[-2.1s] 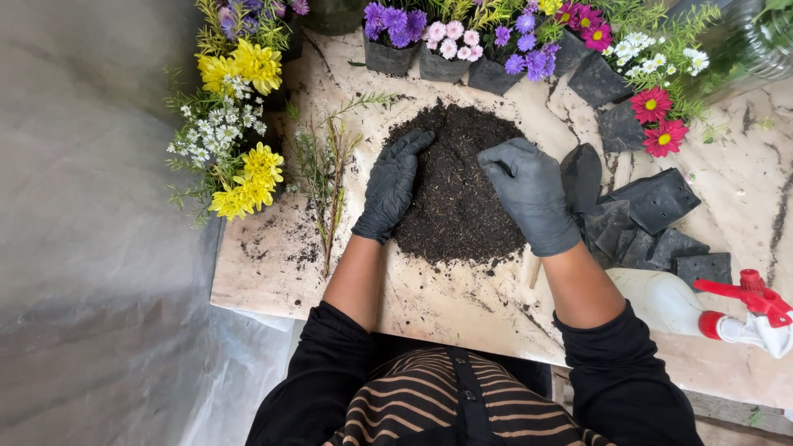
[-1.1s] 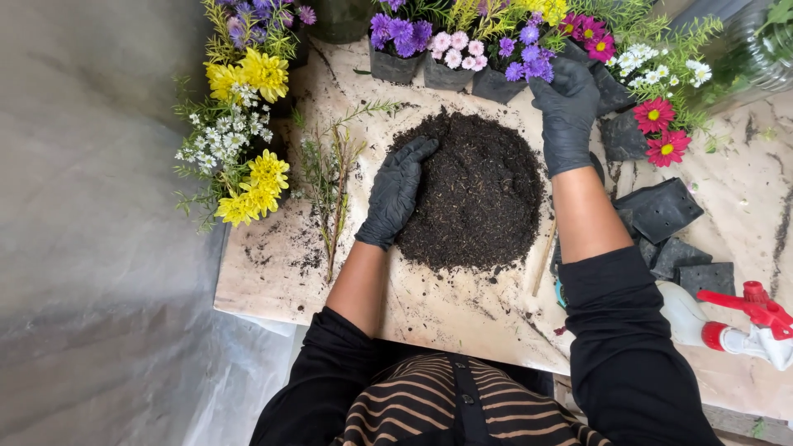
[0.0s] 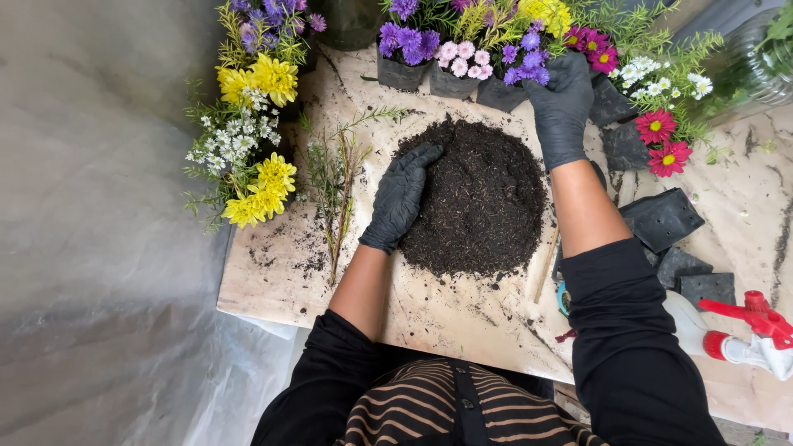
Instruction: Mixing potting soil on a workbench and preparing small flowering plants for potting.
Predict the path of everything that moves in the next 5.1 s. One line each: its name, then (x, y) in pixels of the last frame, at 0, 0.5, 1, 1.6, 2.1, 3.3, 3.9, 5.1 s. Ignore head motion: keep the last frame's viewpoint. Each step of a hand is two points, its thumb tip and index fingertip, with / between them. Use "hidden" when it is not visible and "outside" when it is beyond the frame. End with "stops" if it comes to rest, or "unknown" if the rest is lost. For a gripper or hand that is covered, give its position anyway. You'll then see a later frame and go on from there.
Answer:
right hand: (527, 83)/(550, 69) (525, 93)/(558, 65) (528, 173)/(538, 149) (528, 181)/(513, 152) (490, 163)/(486, 141) (505, 267)/(512, 189) (500, 206)/(511, 162) (480, 262)/(539, 221)

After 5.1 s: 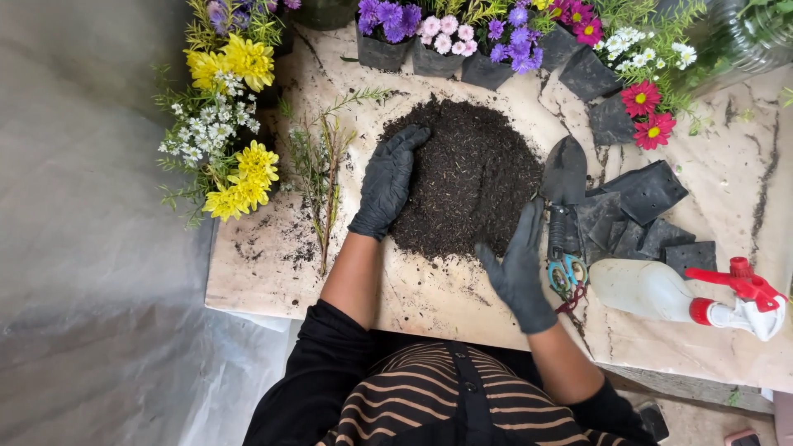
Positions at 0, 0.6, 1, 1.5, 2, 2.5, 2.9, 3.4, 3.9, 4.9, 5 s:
black garden trowel: (564, 188) (564, 188) (576, 172) (574, 172) (576, 166) stops
right hand: (471, 244)/(528, 200) (519, 210)/(547, 191) (512, 164)/(528, 145) (513, 154)/(500, 131) (530, 168)/(544, 150) (492, 150)/(494, 127) (481, 217)/(525, 173) (481, 233)/(512, 165) (473, 195)/(505, 153) (461, 235)/(499, 169) (466, 224)/(495, 164)

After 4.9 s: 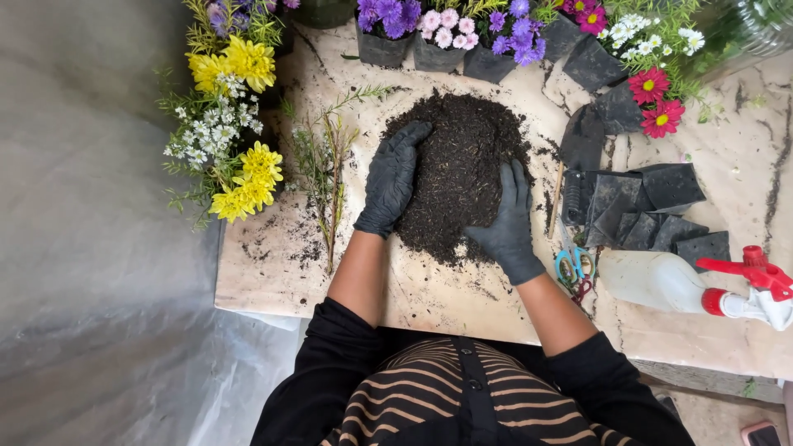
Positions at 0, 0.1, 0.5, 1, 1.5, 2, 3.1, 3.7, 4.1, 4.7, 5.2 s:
right hand: (466, 230)/(503, 162) (471, 219)/(499, 157) (473, 206)/(489, 158) (424, 236)/(443, 175) (470, 207)/(453, 172) (438, 249)/(468, 186) (465, 226)/(484, 180) (488, 211)/(475, 174) (412, 240)/(402, 215) (431, 219)/(416, 206) (456, 208)/(447, 194)

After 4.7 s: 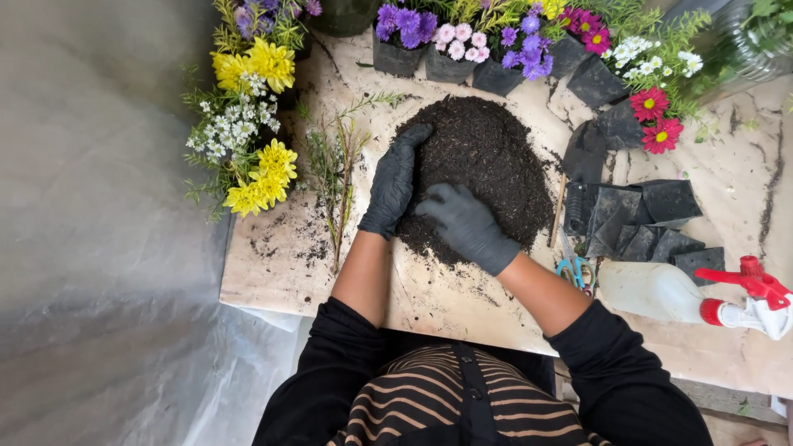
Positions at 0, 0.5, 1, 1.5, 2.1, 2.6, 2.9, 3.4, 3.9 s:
right hand: (437, 224)/(423, 210) (464, 213)/(455, 198) (443, 250)/(452, 207) (480, 218)/(481, 182) (479, 238)/(470, 206) (481, 192)/(488, 151) (480, 219)/(531, 177) (452, 241)/(446, 203) (489, 227)/(497, 193)

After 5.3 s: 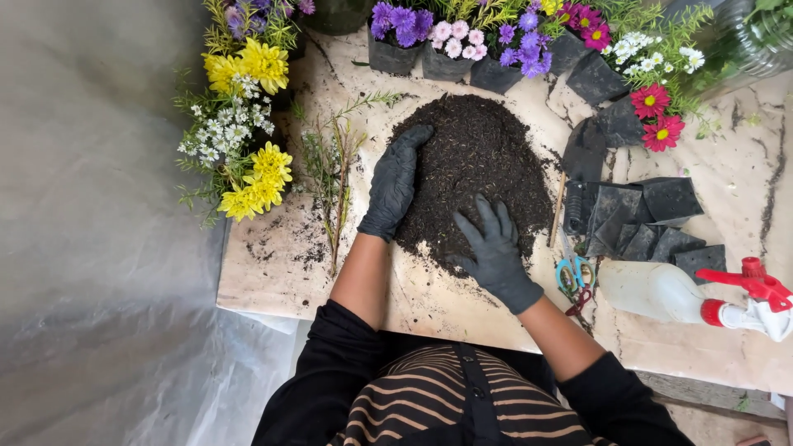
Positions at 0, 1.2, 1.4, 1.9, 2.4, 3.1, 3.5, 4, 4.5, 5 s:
right hand: (446, 257)/(454, 213) (474, 234)/(495, 198) (447, 257)/(496, 203) (467, 234)/(459, 215) (485, 199)/(485, 147) (439, 257)/(457, 212) (480, 225)/(478, 205) (452, 277)/(492, 213) (460, 231)/(456, 200) (488, 219)/(474, 190)

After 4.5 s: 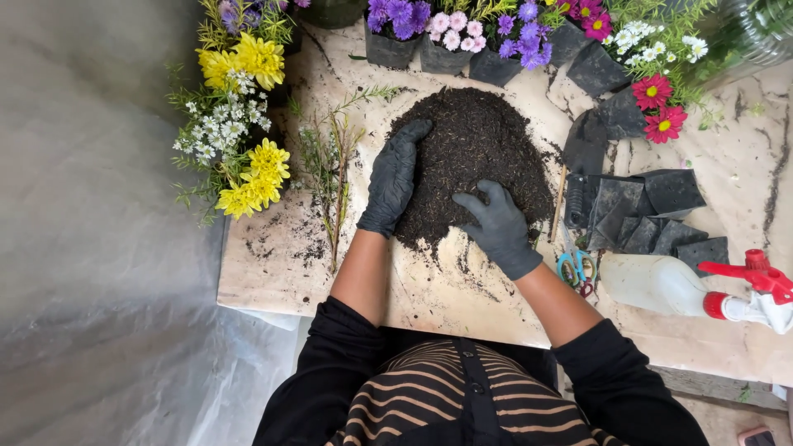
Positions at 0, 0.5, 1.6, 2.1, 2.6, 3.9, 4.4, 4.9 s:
right hand: (460, 225)/(456, 195) (488, 213)/(474, 184) (498, 249)/(492, 232) (501, 234)/(496, 220) (502, 223)/(501, 207) (534, 239)/(529, 229) (528, 233)/(524, 219) (517, 211)/(514, 194)

